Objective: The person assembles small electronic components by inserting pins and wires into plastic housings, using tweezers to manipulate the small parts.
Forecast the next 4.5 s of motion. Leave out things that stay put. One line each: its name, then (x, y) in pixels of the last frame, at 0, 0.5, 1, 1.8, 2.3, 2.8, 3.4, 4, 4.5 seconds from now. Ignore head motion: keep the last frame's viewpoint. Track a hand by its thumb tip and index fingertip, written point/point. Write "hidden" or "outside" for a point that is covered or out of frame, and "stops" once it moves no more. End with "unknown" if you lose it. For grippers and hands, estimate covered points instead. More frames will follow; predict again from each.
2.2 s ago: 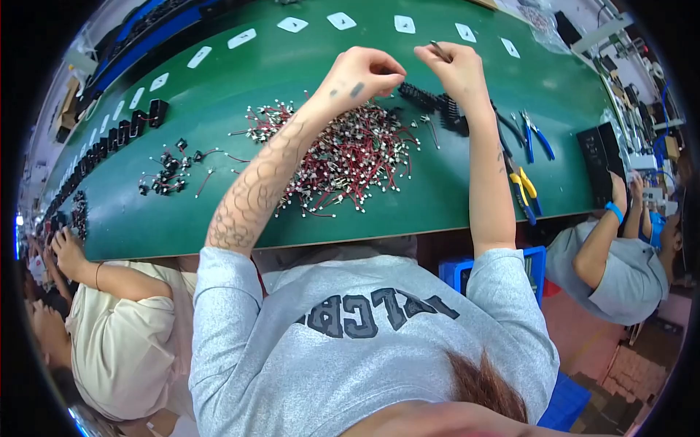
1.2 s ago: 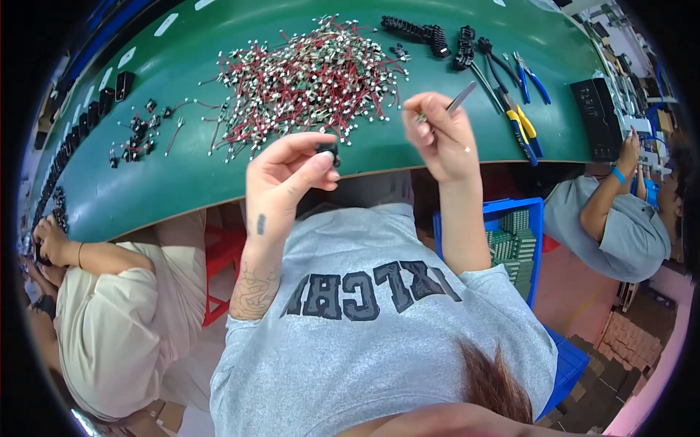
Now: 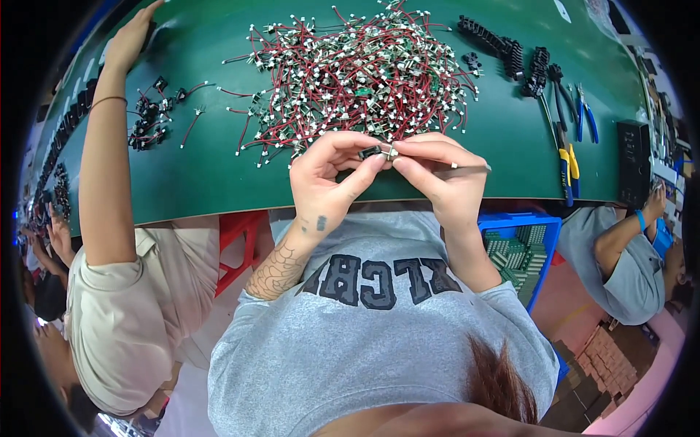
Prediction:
metal tweezers: (457, 172) (442, 182) (438, 185) (435, 184) (425, 176) (479, 174) (446, 174) (440, 195) (439, 198)
small black plastic housing: (371, 152) (382, 149) (388, 146) (392, 147) (388, 148) (387, 150) (383, 153) (391, 166) (389, 168)
small circuit board with red wire: (390, 153) (393, 157) (396, 153) (397, 152) (390, 154) (389, 157) (384, 160) (389, 169) (389, 171)
left hand: (377, 164)/(371, 141) (385, 169)/(383, 132) (385, 171)/(384, 129) (383, 169)/(386, 132) (385, 168)/(387, 136) (378, 163)/(392, 137) (371, 166)/(379, 138) (380, 174)/(393, 149) (379, 169)/(398, 153)
right hand: (396, 161)/(397, 139) (398, 162)/(400, 151) (398, 158)/(399, 149) (405, 157)/(401, 148) (404, 164)/(397, 152) (512, 157)/(450, 159) (408, 182)/(408, 148) (399, 194)/(400, 176) (401, 188)/(402, 172)

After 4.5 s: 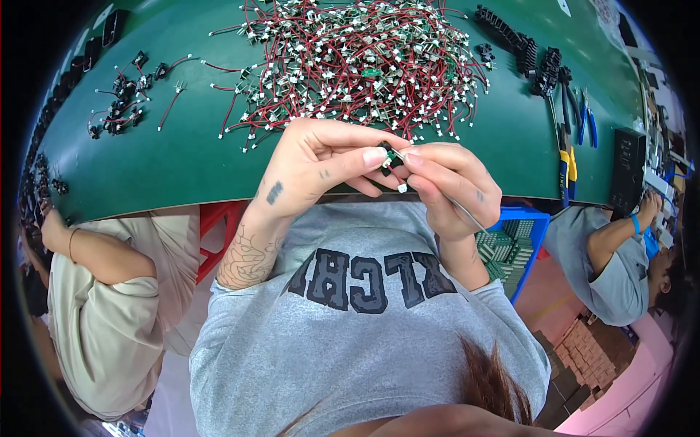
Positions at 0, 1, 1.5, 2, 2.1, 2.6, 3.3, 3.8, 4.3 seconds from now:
metal tweezers: (443, 194) (443, 209) (451, 190) (441, 209) (442, 207) (477, 195) (471, 213) (440, 226) (513, 184)
small black plastic housing: (388, 157) (385, 168) (393, 172) (384, 172) (382, 172) (399, 184) (404, 196) (390, 191) (385, 171)
small circuit board with red wire: (388, 161) (383, 170) (389, 174) (383, 176) (382, 173) (395, 188) (405, 206) (387, 195) (377, 168)
left hand: (378, 158)/(398, 140) (378, 167)/(375, 157) (383, 168)/(382, 161) (381, 172)/(381, 162) (381, 170)/(380, 160) (385, 189)/(403, 160) (391, 206)/(410, 182) (384, 193)/(391, 179) (370, 168)/(390, 144)
right hand: (400, 180)/(404, 163) (395, 185)/(399, 169) (410, 186)/(413, 168) (396, 194)/(401, 176) (395, 188)/(405, 169) (433, 210)/(449, 179) (440, 238)/(436, 206) (397, 232)/(410, 212) (533, 192)/(480, 170)

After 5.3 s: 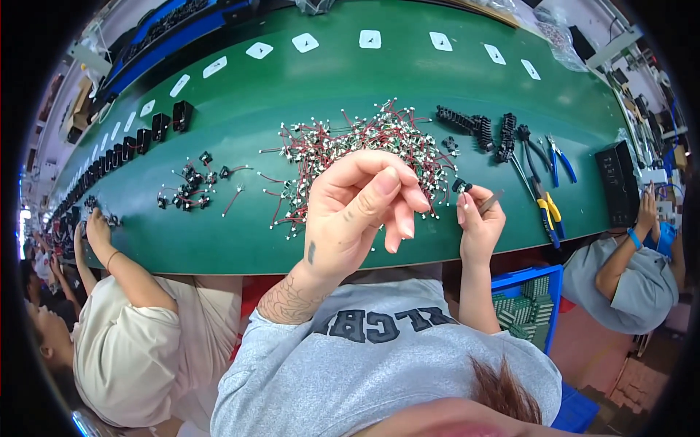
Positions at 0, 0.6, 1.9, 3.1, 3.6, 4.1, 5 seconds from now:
metal tweezers: (486, 205) (457, 241) (430, 248) (430, 261) (424, 272) (416, 277) (407, 267)
small black plastic housing: (462, 187) (427, 228) (393, 259) (385, 253) (383, 256) (380, 259) (382, 264)
small circuit board with red wire: (463, 191) (429, 235) (389, 261) (392, 256) (386, 260) (380, 262) (383, 266)
left hand: (386, 175)/(404, 169) (412, 240)/(422, 216) (380, 258)/(392, 247) (385, 270)/(394, 240) (395, 268)/(389, 225) (384, 271)/(390, 236) (392, 276)/(399, 246)
right hand: (463, 196)/(468, 187) (429, 241)/(424, 231) (430, 265)/(423, 249) (415, 275)/(412, 258) (404, 282)/(404, 265) (398, 286)/(397, 267) (395, 290)/(400, 271)

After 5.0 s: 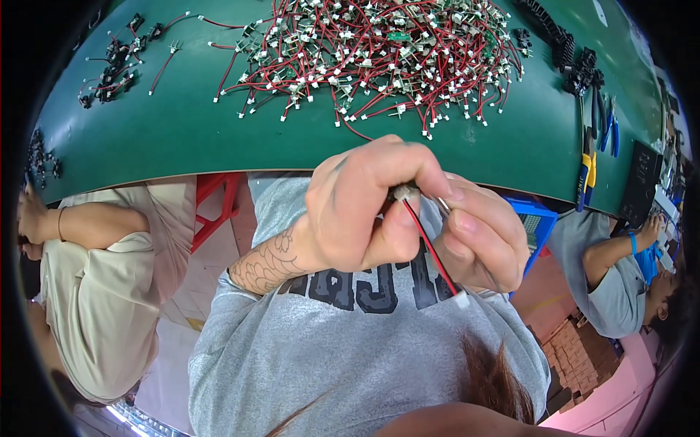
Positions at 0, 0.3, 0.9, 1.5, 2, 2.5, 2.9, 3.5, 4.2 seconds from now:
metal tweezers: (451, 214) (453, 219) (502, 193) (480, 182) (482, 172) hidden hidden hidden hidden
small black plastic housing: (402, 189) (393, 158) (373, 155) (384, 155) (376, 152) hidden hidden hidden hidden
small circuit board with red wire: (404, 193) (398, 168) (376, 161) (385, 164) (372, 160) hidden hidden hidden hidden
left hand: (413, 210)/(442, 171) (402, 180)/(420, 131) (378, 170)/(390, 134) (394, 177)/(383, 80) (373, 160)/(410, 122) unknown
right hand: (419, 243)/(442, 224) (412, 217)/(433, 199) (495, 213)/(489, 183) (416, 165)/(411, 140) (419, 148)/(407, 133) unknown

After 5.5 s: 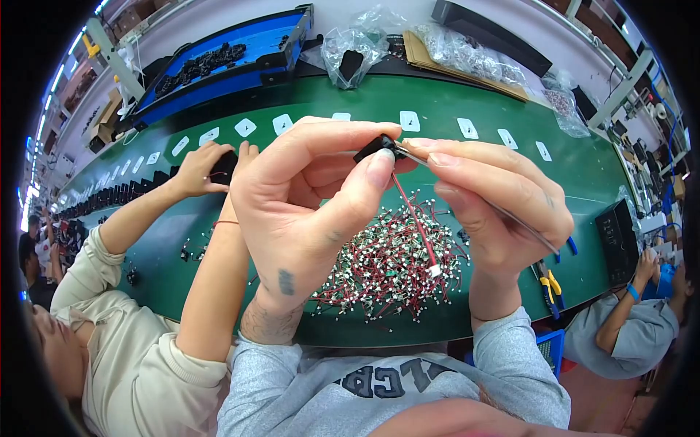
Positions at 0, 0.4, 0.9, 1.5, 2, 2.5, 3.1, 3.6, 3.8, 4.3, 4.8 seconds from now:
metal tweezers: (481, 199) (482, 209) (461, 226) (448, 226) (444, 226) (557, 197) (509, 190) (501, 186) (498, 177) (499, 169) (509, 159)
small black plastic housing: (378, 149) (387, 147) (368, 160) (363, 152) (361, 148) (410, 168) (427, 152) (419, 144) (421, 140) (417, 147) (394, 136)
small circuit board with red wire: (388, 156) (394, 159) (375, 170) (371, 160) (370, 156) (413, 178) (428, 166) (420, 156) (421, 152) (416, 158) (392, 142)
left hand: (379, 176)/(384, 129) (374, 172)/(383, 126) (360, 180)/(370, 145) (362, 170)/(363, 142) (361, 157)/(354, 137) (397, 177)/(410, 130) (398, 182)/(416, 131) (391, 172)/(409, 125) (394, 168)/(412, 122) (392, 172)/(412, 127) (367, 155)/(379, 110)
right hand: (425, 203)/(429, 171) (428, 196)/(431, 178) (410, 203)/(407, 188) (401, 193)/(398, 181) (399, 189)/(393, 171) (546, 155)/(501, 129) (436, 175)/(435, 156) (428, 171)/(435, 156) (428, 166)/(434, 152) (423, 166)/(420, 149) (425, 157)/(420, 131)

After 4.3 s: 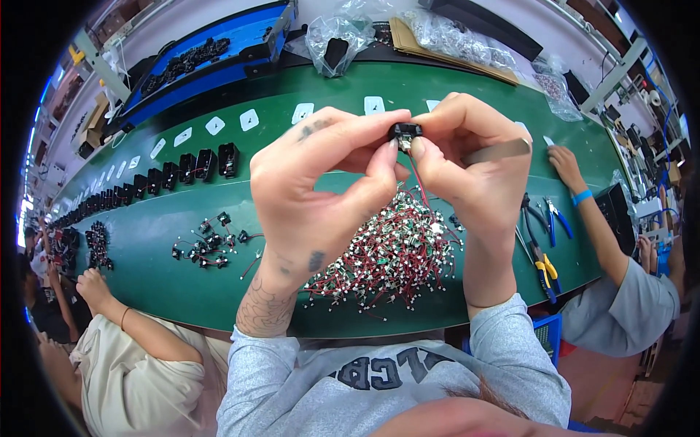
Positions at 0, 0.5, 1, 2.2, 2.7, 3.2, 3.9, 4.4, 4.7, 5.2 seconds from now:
metal tweezers: (492, 153) (502, 142) (488, 148) (473, 218) (492, 193) hidden hidden hidden hidden hidden
small black plastic housing: (405, 132) (381, 121) (393, 121) (235, 224) hidden hidden hidden hidden hidden hidden
small circuit board with red wire: (405, 143) (378, 127) (396, 134) hidden hidden hidden hidden hidden hidden hidden
small black plastic housing: hidden hidden hidden hidden (451, 195) (438, 171) (395, 106) (378, 95) (344, 75) (380, 92)
small circuit board with red wire: hidden hidden hidden hidden hidden hidden (496, 223) (431, 160) (430, 218) (462, 103)
left hand: (379, 158)/(400, 111) (353, 141)/(364, 94) (363, 143)/(377, 96) (233, 230)/(240, 224) (361, 185)/(362, 160) (335, 73)/(345, 58) (401, 118)/(418, 70) (362, 107)/(379, 77) (339, 90)/(355, 66) (375, 107)/(376, 84)
right hand: (412, 152)/(409, 133) (413, 141)/(407, 115) (414, 146)/(410, 129) (465, 220)/(469, 214) (450, 202)/(456, 192) (474, 221)/(470, 212) (499, 229)/(492, 213) (459, 194)/(445, 177) (447, 226)/(442, 220) (464, 115)/(452, 96)

